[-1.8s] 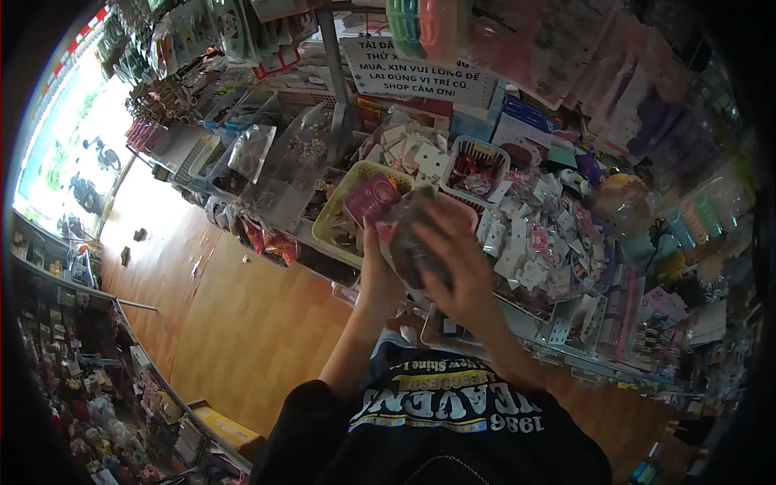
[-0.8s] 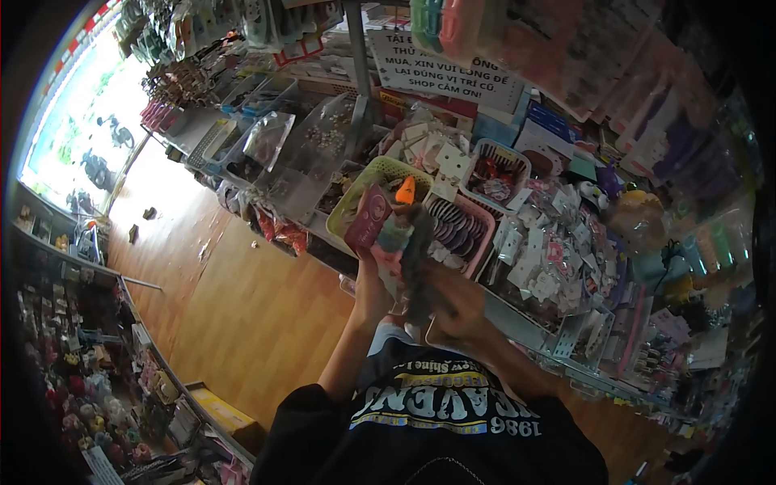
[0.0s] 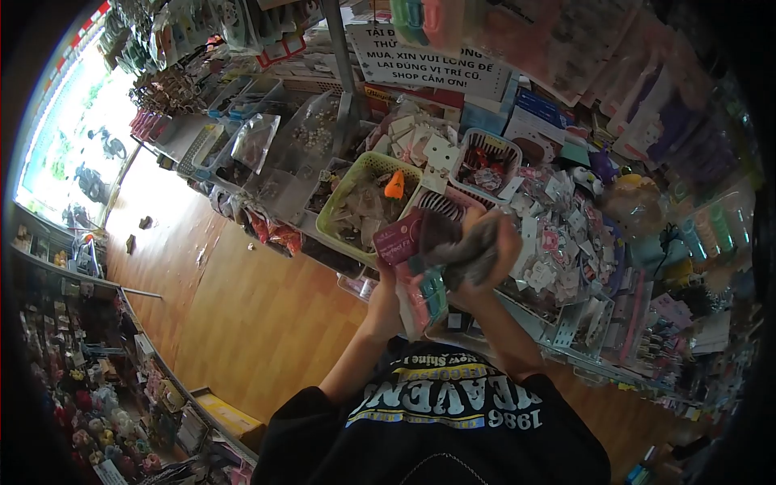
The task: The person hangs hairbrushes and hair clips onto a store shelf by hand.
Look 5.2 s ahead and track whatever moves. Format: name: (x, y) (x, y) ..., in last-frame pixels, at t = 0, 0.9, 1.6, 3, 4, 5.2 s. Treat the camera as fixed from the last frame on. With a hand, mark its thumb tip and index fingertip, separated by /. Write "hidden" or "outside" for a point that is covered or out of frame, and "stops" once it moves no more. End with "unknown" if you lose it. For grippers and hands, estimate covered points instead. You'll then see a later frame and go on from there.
pack of pastel hair clips: (413, 269) (381, 251) (395, 257) (410, 306) (408, 311) (440, 173)
gray cleaning cloth: (461, 249) (426, 270) (460, 293) (466, 293) (446, 308) (486, 241)
left hand: (380, 263)/(423, 255) (357, 238)/(369, 206) (347, 247)/(354, 238) (417, 271)/(420, 268) (409, 272)/(407, 269) (432, 96)/(435, 86)
right hand: (477, 238)/(458, 243) (424, 276)/(432, 247) (440, 263)/(445, 248) (436, 270)/(439, 264) (427, 277)/(431, 269) (447, 223)/(455, 192)

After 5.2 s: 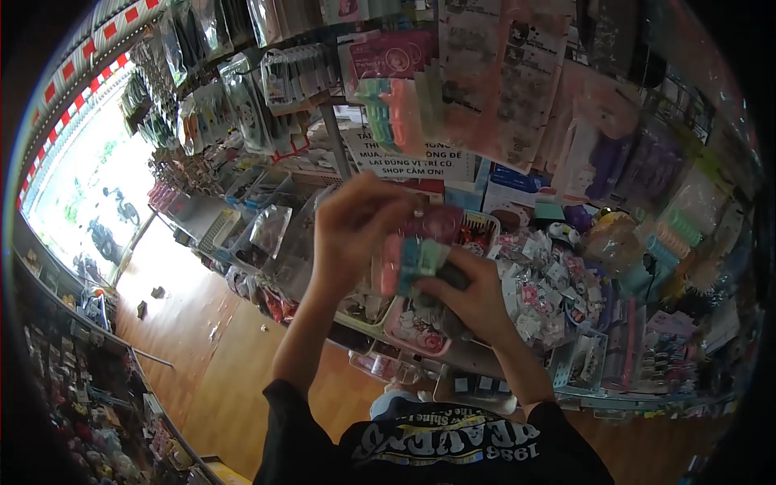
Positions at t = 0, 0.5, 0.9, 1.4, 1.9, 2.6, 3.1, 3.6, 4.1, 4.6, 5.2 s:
pack of pastel hair clips: (415, 252) (381, 112) (375, 119) (381, 114) stops
gray cleaning cloth: (451, 297) (451, 299) (446, 301) (459, 302) (515, 21) (484, 181) outside (515, 69) (502, 112) hidden hidden
left hand: (394, 202)/(396, 195) (353, 40)/(359, 49) (357, 43)/(358, 47) (344, 57)/(346, 51) (464, 205)/(473, 182) (456, 167)/(431, 139) (472, 156)/(472, 151) (471, 158)/(468, 144) (483, 204)/(492, 195) unknown
right hand: (419, 287)/(425, 264) (456, 259)/(459, 241) (445, 260)/(446, 248) (459, 269)/(462, 254) (503, 49)/(516, 24) (483, 187)/(472, 180) unknown

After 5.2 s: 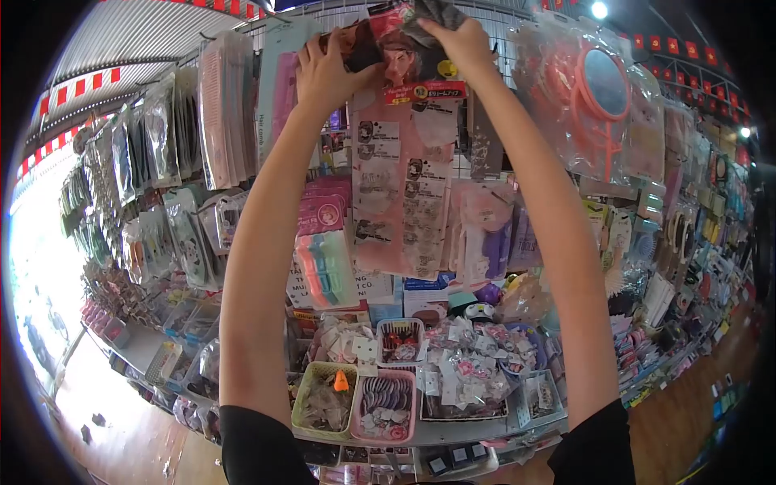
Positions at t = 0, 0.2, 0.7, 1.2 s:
gray cleaning cloth: (436, 19) (445, 31) (512, 16) (360, 74)
red hair accessory packet: (386, 51) (370, 58) (332, 63) (332, 63)
left hand: (378, 72)/(331, 30) (375, 72)/(335, 41) (339, 135)/(335, 106) (268, 389)/(266, 358)
right hand: (417, 23)/(436, 26) (431, 33)/(450, 34) outside (347, 102)/(334, 68)

